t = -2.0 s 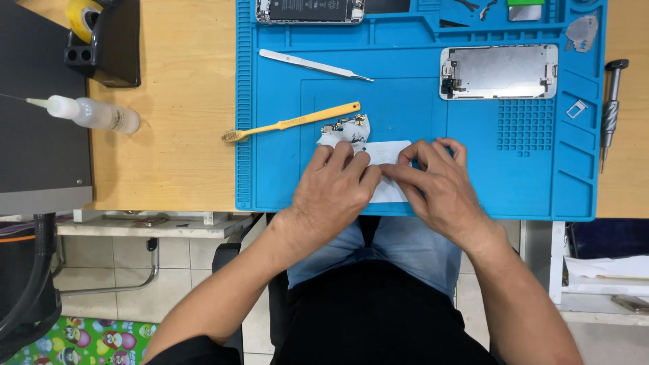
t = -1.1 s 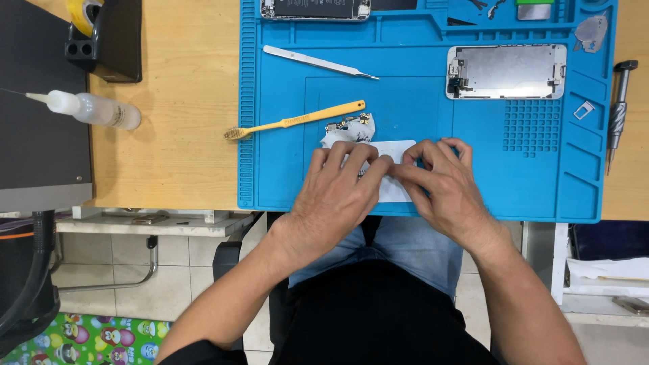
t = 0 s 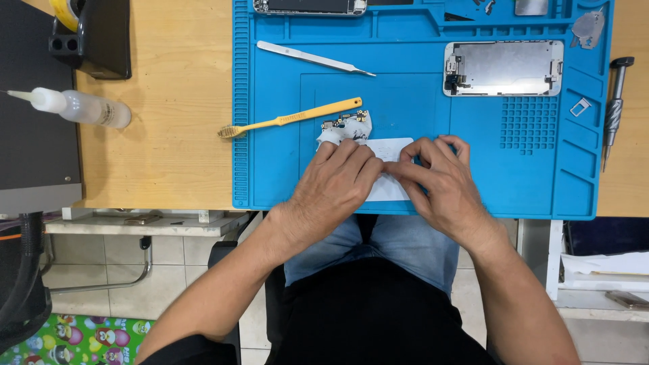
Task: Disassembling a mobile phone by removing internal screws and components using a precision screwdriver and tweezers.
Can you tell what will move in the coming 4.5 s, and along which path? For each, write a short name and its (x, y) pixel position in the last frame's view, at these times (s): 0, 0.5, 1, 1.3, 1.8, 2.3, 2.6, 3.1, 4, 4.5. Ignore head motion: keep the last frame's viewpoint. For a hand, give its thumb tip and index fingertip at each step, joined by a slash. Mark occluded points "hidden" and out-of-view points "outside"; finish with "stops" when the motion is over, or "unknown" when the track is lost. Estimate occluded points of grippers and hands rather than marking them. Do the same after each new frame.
stained white cleaning wipe: (347, 129) (346, 130) (350, 136) (360, 134) (392, 217) (392, 260) (392, 294) (403, 165) (368, 164) (367, 167)
left hand: (378, 163)/(369, 169) (372, 160)/(369, 171) (357, 150)/(343, 130) (356, 130)/(350, 131) (382, 242)/(368, 220) (380, 280)/(385, 257) (377, 314)/(379, 301) (255, 191)/(258, 184) (325, 184)/(327, 172) (316, 184)/(324, 171)
right hand: (396, 173)/(386, 174) (396, 172)/(388, 172) (404, 172)/(395, 155) (410, 171)/(403, 160) (409, 237)/(404, 228) (405, 280)/(402, 269) (408, 312)/(408, 295) (408, 167)/(408, 165) (396, 174)/(375, 168) (389, 172)/(379, 171)

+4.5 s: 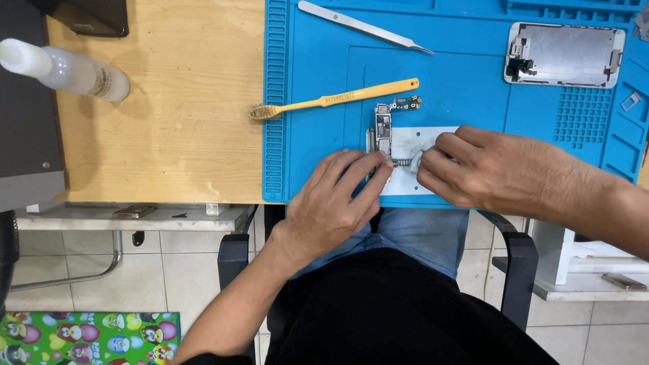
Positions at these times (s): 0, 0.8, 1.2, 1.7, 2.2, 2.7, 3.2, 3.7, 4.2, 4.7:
stained white cleaning wipe: (419, 158) (418, 158) (406, 161) (403, 155) (405, 160) (407, 163) (411, 166) (418, 163) (410, 163) (416, 161)
left hand: (376, 179)/(389, 164) (394, 182)/(395, 150) (396, 184)/(403, 141) (398, 182)/(414, 131) (399, 182)/(417, 129) (399, 186)/(415, 128) (394, 184)/(394, 154) (389, 194)/(388, 130) (314, 150)/(304, 125) (309, 148)/(313, 131)
right hand: (443, 164)/(435, 164) (447, 164)/(437, 165) (398, 173)/(405, 152) (393, 172)/(397, 159) (391, 169)/(400, 160) (393, 169)/(400, 161) (395, 171)/(398, 158) (415, 184)/(412, 148) (444, 164)/(438, 165) (440, 173)/(433, 163)

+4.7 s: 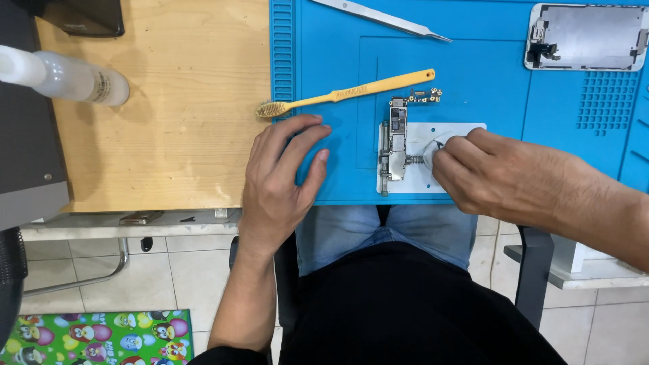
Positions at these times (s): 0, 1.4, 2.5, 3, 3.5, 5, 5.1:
stained white cleaning wipe: (432, 154) (434, 165) (431, 164) (435, 161) (429, 166) (518, 108) (518, 108)
left hand: (323, 147)/(327, 129) (322, 141)/(325, 132) (331, 153)/(336, 142) (327, 147)/(333, 135) (322, 145)/(334, 135) (412, 186)/(443, 90) (417, 181)/(446, 87)
right hand: (458, 166)/(450, 156) (451, 168)/(464, 160) (474, 157)/(471, 164) (459, 167)/(473, 157) (462, 170)/(474, 165) (463, 164)/(468, 149) (467, 160)/(467, 150)

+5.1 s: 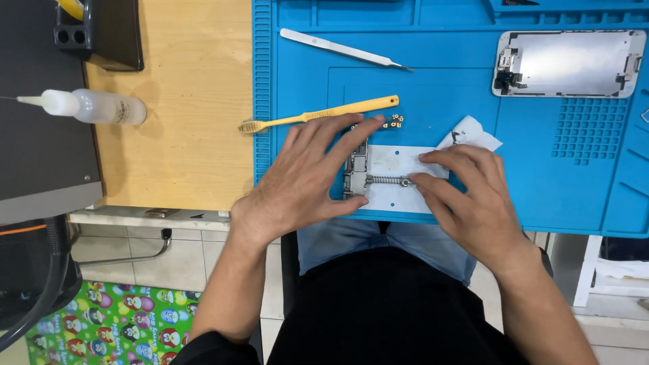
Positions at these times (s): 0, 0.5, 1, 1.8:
stained white cleaning wipe: (471, 136) (471, 136) (471, 136) outside
yellow toothbrush: (320, 114) (320, 114) (320, 114) (265, 88)
left hand: (367, 200)/(379, 120) (360, 193)/(375, 125) (363, 205)/(372, 128) (251, 130)/(237, 102)
right hand: (417, 184)/(414, 175) (416, 186)/(414, 176) (415, 187)/(416, 176) outside

